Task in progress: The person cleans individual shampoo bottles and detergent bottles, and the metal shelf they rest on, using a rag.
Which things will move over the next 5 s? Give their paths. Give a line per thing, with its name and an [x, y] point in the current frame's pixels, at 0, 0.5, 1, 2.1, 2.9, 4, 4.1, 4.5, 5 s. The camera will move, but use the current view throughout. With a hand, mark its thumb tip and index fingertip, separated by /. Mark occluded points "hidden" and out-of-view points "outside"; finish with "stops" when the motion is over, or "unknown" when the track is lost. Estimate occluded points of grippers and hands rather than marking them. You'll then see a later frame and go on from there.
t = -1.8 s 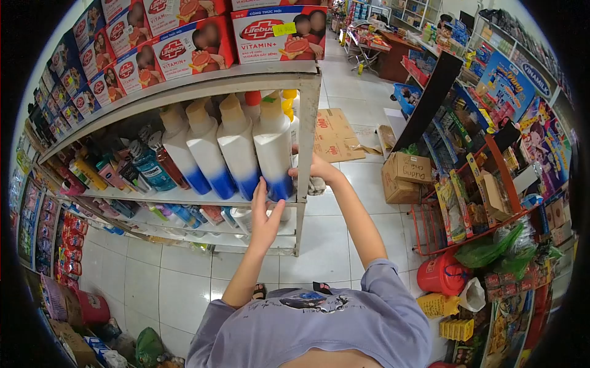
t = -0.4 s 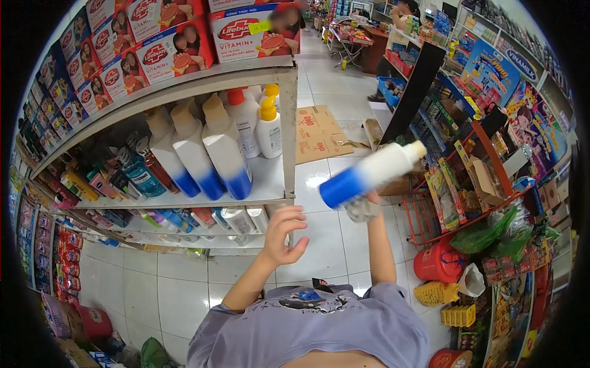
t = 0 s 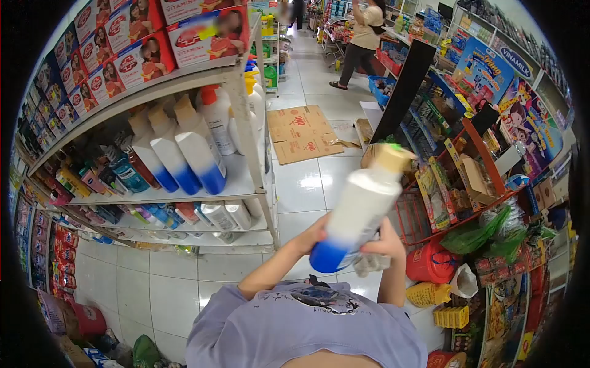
white and blue Dove pump bottle: [360, 210] [340, 221] [327, 219] [344, 212] [357, 229] [346, 247] [342, 243] [339, 237] [338, 238]
grey cleaning rag: [371, 262] [363, 263] [351, 275] [333, 273] [376, 245] [372, 214] [363, 229] [350, 218] [330, 240]
left hand: [326, 232]/[348, 210] [312, 232]/[349, 225] [295, 230]/[331, 223] [318, 223]/[342, 223] [345, 242]/[333, 216] [334, 269]/[331, 231] [328, 262]/[326, 228] [313, 233]/[329, 231] [300, 234]/[320, 224]
right hand: [358, 251]/[354, 217] [349, 271]/[368, 254] [340, 275]/[353, 265] [327, 276]/[335, 265] [368, 246]/[379, 223] [367, 218]/[373, 201] [357, 232]/[360, 218] [345, 229]/[343, 213] [327, 249]/[316, 238]

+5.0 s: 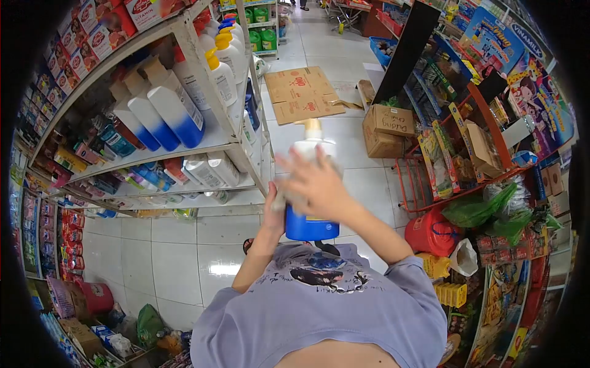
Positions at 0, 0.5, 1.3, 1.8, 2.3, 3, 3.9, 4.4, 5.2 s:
white and blue Dove pump bottle: [313, 189] [318, 185] [306, 175] [301, 195] [303, 196] [291, 177] [298, 195] stops
grey cleaning rag: [300, 189] [314, 217] [328, 216] [334, 195] [334, 145] [342, 150] [322, 140] [313, 140] [319, 113]
left hand: [267, 182]/[295, 174] [275, 178]/[311, 176] [291, 168]/[305, 169] [288, 192]/[300, 187] [280, 193]/[300, 196] [276, 178]/[320, 178] [278, 194]/[296, 192] [291, 205]/[296, 181] [273, 198]/[298, 182]
right hand: [297, 199]/[283, 186] [297, 254]/[288, 249] [322, 220]/[319, 217] [330, 184]/[333, 176] [333, 146]/[309, 142] [349, 130]/[331, 124] [314, 142]/[316, 129] [302, 148]/[303, 133] [330, 104]/[303, 107]

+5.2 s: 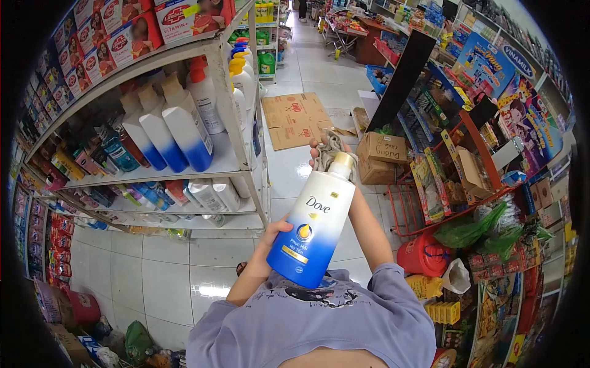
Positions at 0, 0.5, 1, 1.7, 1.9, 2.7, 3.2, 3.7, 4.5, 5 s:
white and blue Dove pump bottle: [313, 224] [311, 230] [323, 233] [326, 230] [326, 234] [324, 228] [318, 218] [314, 207] [314, 211] [323, 228]
grey cleaning rag: [331, 147] [339, 157] [340, 171] [340, 153] [346, 167] [335, 160] [355, 137] [342, 150] [328, 161] [365, 177]
left hand: [289, 227]/[309, 212] [289, 234]/[308, 213] [312, 235]/[326, 215] [314, 240]/[327, 212] [317, 245]/[328, 214] [326, 243]/[321, 206] [321, 240]/[313, 198] [314, 235]/[302, 186] [318, 235]/[302, 188] [319, 255]/[313, 206]
right hand: [341, 139]/[317, 141] [333, 160]/[328, 147] [343, 178]/[332, 164] [336, 158]/[334, 145] [343, 174]/[335, 159] [325, 169]/[330, 155] [351, 127]/[351, 127] [334, 155]/[322, 141] [321, 177]/[337, 141] [351, 194]/[341, 188]

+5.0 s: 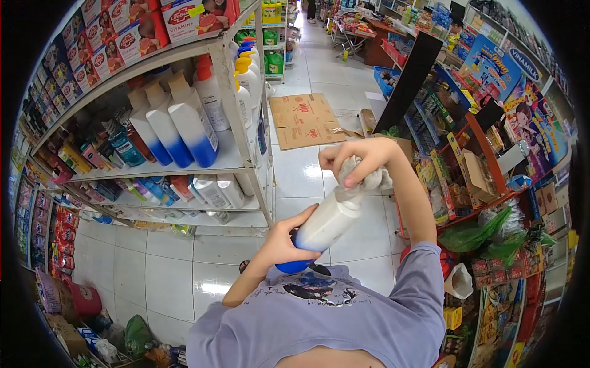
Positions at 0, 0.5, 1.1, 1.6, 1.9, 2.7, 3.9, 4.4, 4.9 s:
white and blue Dove pump bottle: [323, 225] [326, 225] [318, 210] [326, 219] [324, 221] [319, 230] [327, 226] [350, 224] [308, 216]
grey cleaning rag: [365, 175] [368, 188] [349, 158] [364, 160] [364, 172] [408, 200] [352, 211] [419, 215] [339, 219]
left hand: [318, 252]/[314, 203] [318, 255]/[323, 207] [315, 239]/[307, 193] [315, 250]/[318, 202] [312, 250]/[316, 203] [313, 251]/[317, 214] [336, 243]/[319, 208] [350, 243]/[342, 208] [311, 239]/[299, 204]
right hand: [350, 191]/[342, 185] [351, 195]/[361, 181] [346, 156]/[349, 147] [376, 149]/[365, 143] [384, 159]/[367, 148] [420, 187]/[421, 180] [350, 199]/[357, 195] [431, 209]/[430, 203] [330, 215]/[341, 205]

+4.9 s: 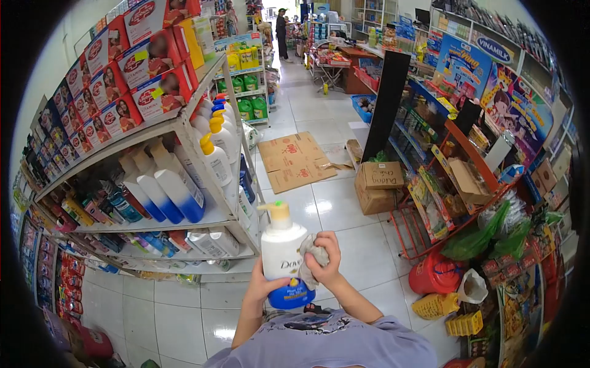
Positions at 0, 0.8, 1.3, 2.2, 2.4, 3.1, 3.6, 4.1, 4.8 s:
white and blue Dove pump bottle: [286, 259] [316, 274] [293, 262] [288, 271] [281, 272] [321, 261] [314, 252] [309, 248] [326, 258]
grey cleaning rag: [313, 259] [342, 240] [332, 287] [351, 256] [340, 258] [355, 252] [331, 278] [330, 257] [353, 277]
left hand: [290, 280]/[278, 250] [315, 294]/[308, 261] [302, 287]/[284, 249] [324, 298]/[305, 265] [314, 303]/[301, 271] [330, 290]/[298, 245] [316, 273]/[304, 240] [300, 257]/[306, 240] [315, 279]/[293, 236]
right hand: [304, 257]/[312, 247] [345, 229]/[333, 225] [327, 260]/[310, 263] [365, 239]/[342, 236] [348, 238]/[335, 237] [372, 228]/[353, 225] [336, 249]/[331, 238] [333, 233]/[329, 225] [329, 260]/[328, 248]

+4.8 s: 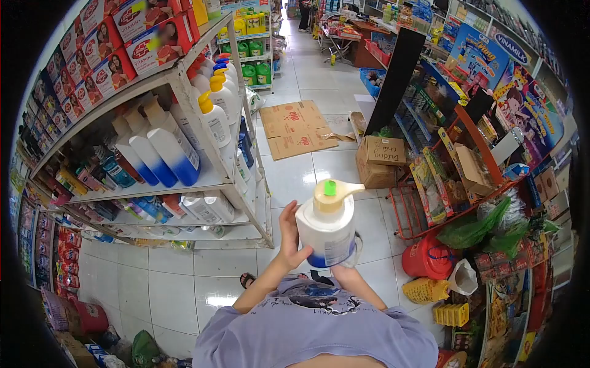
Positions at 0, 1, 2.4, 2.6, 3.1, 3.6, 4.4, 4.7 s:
white and blue Dove pump bottle: [327, 230] [287, 175] [196, 154] [193, 150] stops
grey cleaning rag: [353, 253] [293, 227] [236, 168] [251, 134] [309, 275] [386, 308] [402, 330] [306, 302]
left hand: [314, 252]/[292, 204] [281, 206]/[251, 168] unknown
right hand: [329, 232]/[329, 219] [287, 213]/[297, 178] [219, 153]/[217, 135] [253, 135]/[245, 119] [332, 354]/[285, 349] outside/[405, 358] outside outside

